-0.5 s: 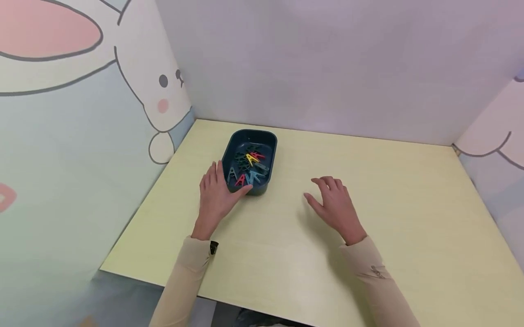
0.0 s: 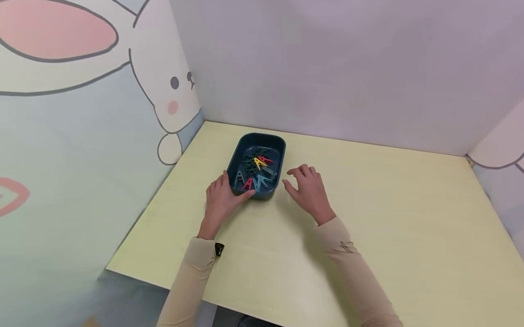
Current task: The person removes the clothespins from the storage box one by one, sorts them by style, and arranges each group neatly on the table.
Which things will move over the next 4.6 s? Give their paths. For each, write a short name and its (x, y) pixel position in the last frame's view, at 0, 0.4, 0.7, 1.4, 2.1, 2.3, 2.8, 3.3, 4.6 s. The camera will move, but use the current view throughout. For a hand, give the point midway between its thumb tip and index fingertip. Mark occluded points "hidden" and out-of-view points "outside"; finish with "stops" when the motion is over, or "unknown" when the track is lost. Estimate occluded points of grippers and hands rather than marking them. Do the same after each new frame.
dark gray-teal clothespin: (269, 172) (269, 172) (269, 172) (267, 168) (265, 165) (270, 160) (307, 162) (322, 171) hidden
right hand: (287, 179) (274, 171) (270, 170) (273, 170) (274, 164) (281, 162) (320, 168) (333, 178) (322, 176)

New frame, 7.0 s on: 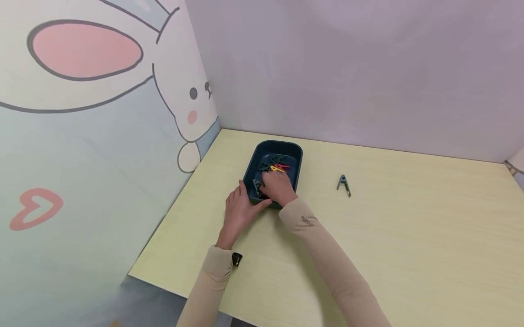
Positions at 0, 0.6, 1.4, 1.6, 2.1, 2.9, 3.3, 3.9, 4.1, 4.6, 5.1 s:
dark gray-teal clothespin: (256, 185) (269, 176) (317, 180) (330, 180) (364, 185) (380, 190) stops
right hand: (264, 187) (278, 180) (328, 186) (340, 187) (375, 191) (393, 197) (393, 202) (378, 187) (356, 177) (303, 176) (284, 186)

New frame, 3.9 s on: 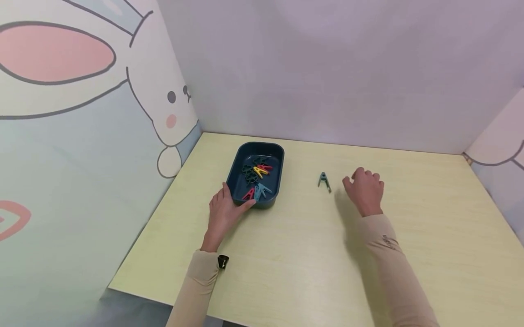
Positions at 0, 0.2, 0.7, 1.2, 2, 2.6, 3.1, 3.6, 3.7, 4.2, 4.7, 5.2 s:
light blue clothespin: (265, 189) (265, 189) (265, 189) (265, 189) (262, 188) (261, 189) (261, 185) (276, 177) (286, 178) (321, 192) (322, 201) (320, 202)
right hand: (355, 180) (334, 172) (284, 174) (267, 185) (267, 186) (268, 185) (267, 181) (287, 179) (296, 180) (332, 197) (334, 207) (331, 210)

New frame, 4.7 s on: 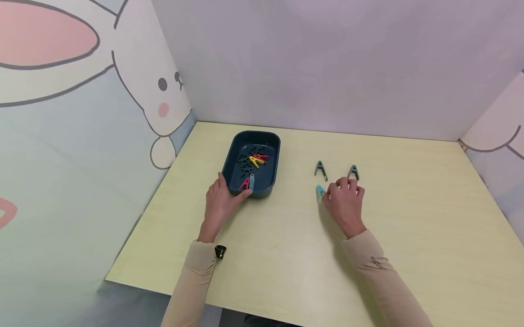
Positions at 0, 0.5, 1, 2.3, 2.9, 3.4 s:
right hand: (332, 196) (329, 199) (327, 201) (325, 197) (292, 176) unknown

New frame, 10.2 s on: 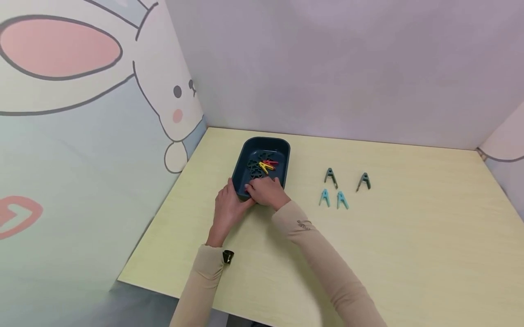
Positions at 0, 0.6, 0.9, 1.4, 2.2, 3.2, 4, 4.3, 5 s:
red clothespin: hidden hidden hidden hidden (274, 177) (351, 191) (358, 199) (356, 201) hidden
right hand: (246, 190) (252, 195) (253, 194) (257, 193) (275, 187) (354, 202) (357, 209) (356, 215) (346, 205)

